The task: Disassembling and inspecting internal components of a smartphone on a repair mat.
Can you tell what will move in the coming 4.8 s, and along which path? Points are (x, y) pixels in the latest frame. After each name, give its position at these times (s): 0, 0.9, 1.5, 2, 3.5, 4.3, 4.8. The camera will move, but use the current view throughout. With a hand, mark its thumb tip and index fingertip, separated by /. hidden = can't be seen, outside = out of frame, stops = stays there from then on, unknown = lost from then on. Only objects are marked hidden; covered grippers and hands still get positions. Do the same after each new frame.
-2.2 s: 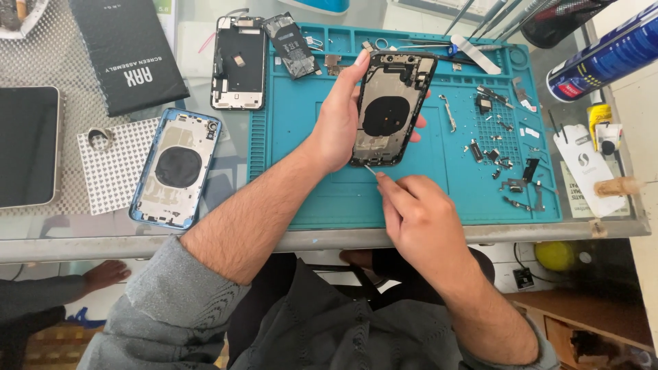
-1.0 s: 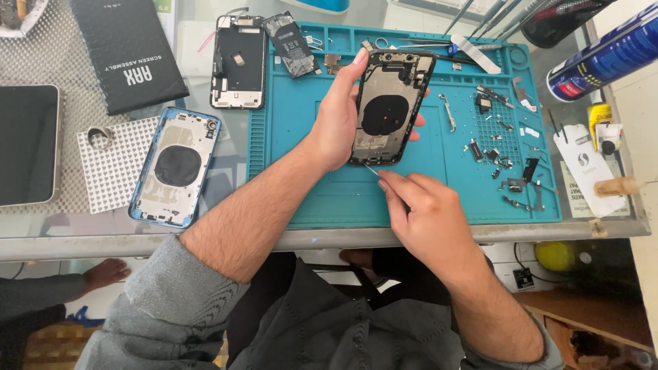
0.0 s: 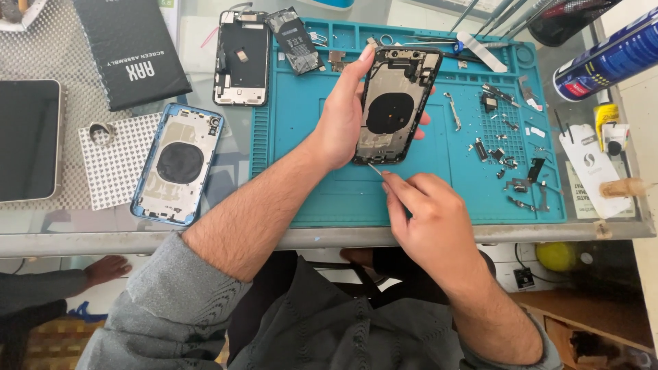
black phone back housing: (396, 106) (396, 106) (395, 106) (395, 106) (394, 104) (359, 80) (300, 72)
metal tweezers: (382, 177) (382, 176) (380, 175) (380, 176) (390, 182) (428, 180) (428, 180)
left hand: (371, 55)/(431, 87) (370, 56)/(430, 87) (370, 53)/(431, 87) (370, 54)/(431, 85) (369, 53)/(429, 85) (322, 23)/(381, 49) (304, 24)/(298, 37)
right hand: (390, 186)/(383, 175) (384, 185)/(378, 172) (384, 184)/(378, 173) (383, 184)/(378, 173) (389, 185)/(387, 177) (424, 180)/(422, 171) (424, 180)/(420, 173)

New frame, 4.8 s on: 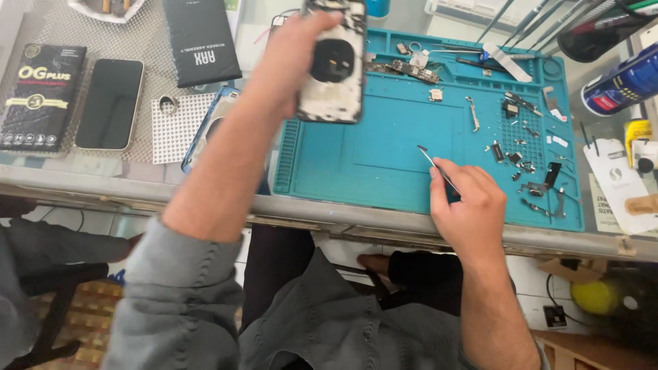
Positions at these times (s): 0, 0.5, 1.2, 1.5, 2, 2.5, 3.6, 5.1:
black phone back housing: (332, 60) (192, 39) (244, 53) (334, 121) (336, 123) (330, 121) stops
blue phone back housing: (211, 132) (211, 132) (211, 132) (211, 132) (211, 132) hidden (225, 126) (388, 94)
metal tweezers: (440, 170) (440, 171) (438, 171) (438, 171) (438, 171) (438, 170) (433, 171) (419, 158)
left hand: (339, 20)/(334, 33) (181, 7)/(171, 2) (276, 31)/(234, 25) (367, 104)/(314, 113) (365, 108)/(326, 110) (316, 86)/(258, 84) (251, 140)/(198, 129) (376, 91)/(386, 43)
right hand: (437, 170)/(434, 163) (436, 171)/(433, 162) (435, 171)/(433, 163) (435, 170)/(432, 162) (434, 170)/(433, 162) (435, 171)/(432, 162) (425, 166)/(425, 155) (423, 153)/(423, 151)

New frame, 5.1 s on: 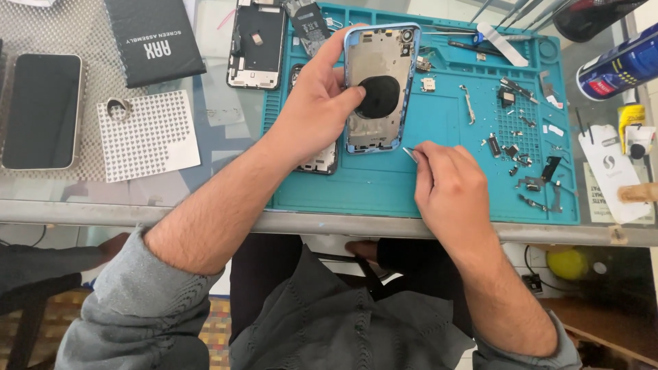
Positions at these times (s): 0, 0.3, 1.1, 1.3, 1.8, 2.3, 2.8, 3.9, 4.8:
metal tweezers: (414, 158) (417, 163) (393, 151) (391, 150) hidden hidden hidden hidden hidden
left hand: (365, 87)/(376, 30) (369, 89)/(383, 33) (371, 87)/(387, 37) stops
right hand: (419, 153)/(418, 151) (422, 152)/(418, 151) (374, 152)/(370, 148) (371, 154)/(367, 151) (370, 153)/(364, 151) (369, 154)/(363, 149) (367, 150)/(365, 148) (365, 147)/(360, 143) (375, 145)/(361, 148)

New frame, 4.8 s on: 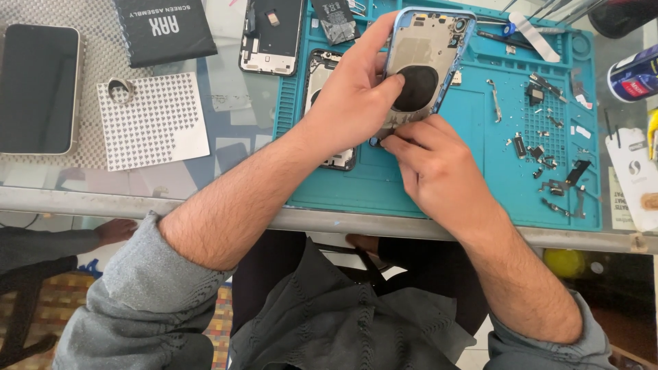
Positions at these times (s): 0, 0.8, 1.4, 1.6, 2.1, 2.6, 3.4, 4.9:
blue phone back housing: (421, 79) (420, 80) (422, 81) (423, 82) (425, 85) (431, 87) (393, 57) (435, 103)
metal tweezers: hidden hidden hidden hidden hidden (448, 170) (474, 154) (444, 169)
left hand: (399, 75)/(425, 26) (401, 75)/(427, 25) (403, 76)/(428, 28) (404, 76)/(430, 29) (405, 80)/(433, 29) (410, 83)/(433, 30) (373, 46)/outside (392, 107)/(445, 67)
right hand: (398, 141)/(382, 143) (395, 157)/(381, 144) (398, 154)/(384, 143) (399, 154)/(385, 142) (408, 151)/(391, 139) (450, 173)/(454, 156) (487, 168)/(482, 147) (391, 168)/(460, 118)

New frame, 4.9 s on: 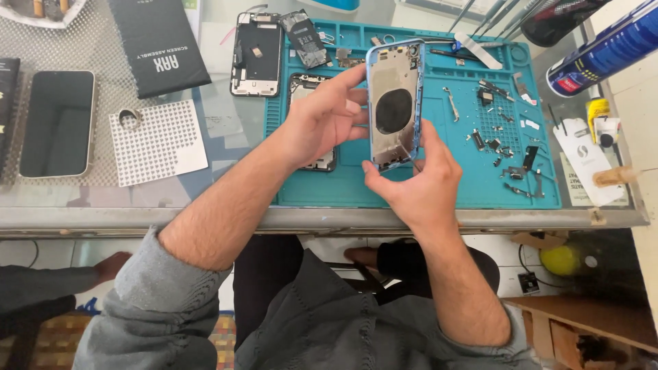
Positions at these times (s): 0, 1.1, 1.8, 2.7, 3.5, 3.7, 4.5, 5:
black phone back housing: (311, 121) (313, 119) (290, 62) (311, 61) (309, 60) stops
blue phone back housing: (395, 105) (414, 94) (416, 93) (414, 95) (411, 96) (409, 97) (404, 98) (404, 100)
metal tweezers: (413, 162) (428, 150) stops
left hand: (356, 107)/(397, 74) (342, 124)/(284, 86) (301, 59)/(288, 27) (304, 82)/(290, 22) (303, 80)/(288, 18) (300, 79)/(285, 16) (295, 79)/(271, 16) (294, 78)/(277, 19)
right hand: (368, 166)/(421, 117) (386, 153)/(429, 115) (387, 152)/(427, 116) (385, 155)/(431, 116) stops

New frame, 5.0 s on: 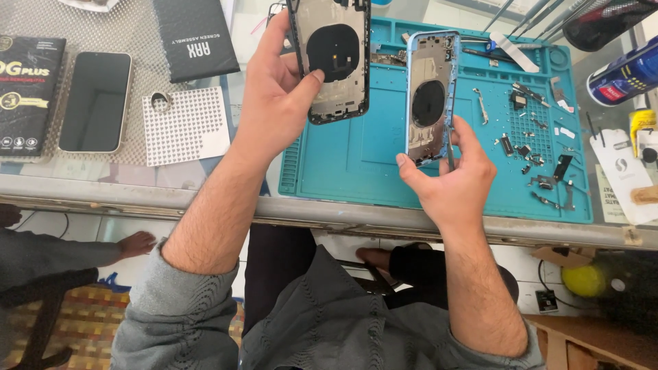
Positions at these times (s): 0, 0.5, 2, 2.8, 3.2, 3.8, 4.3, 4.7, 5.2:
black phone back housing: (333, 52) (334, 54) (331, 53) (334, 59) (334, 59) (203, 27) (191, 40) (224, 44) (224, 44)
blue phone back housing: (431, 99) (431, 98) (404, 135) stops
metal tweezers: (450, 154) (452, 154) (443, 165) (444, 164) (446, 161) (475, 170) (480, 165) (496, 165) (625, 219)
left hand: (322, 69)/(309, 9) (321, 72)/(309, 10) (314, 66)/(298, 5) (317, 66)/(308, 10) (315, 65)/(301, 13) (187, 3)/(179, 9) (218, 36)/(145, 5) (281, 43)/(201, 13) (382, 121)/(349, 111)
right hand: (402, 157)/(451, 118) (402, 157)/(454, 117) (408, 180)/(444, 140) (410, 177)/(446, 136) (408, 176)/(448, 134) (439, 161)/(462, 133) (475, 172)/(467, 145) (476, 170)/(478, 155) (583, 209)/(590, 206)

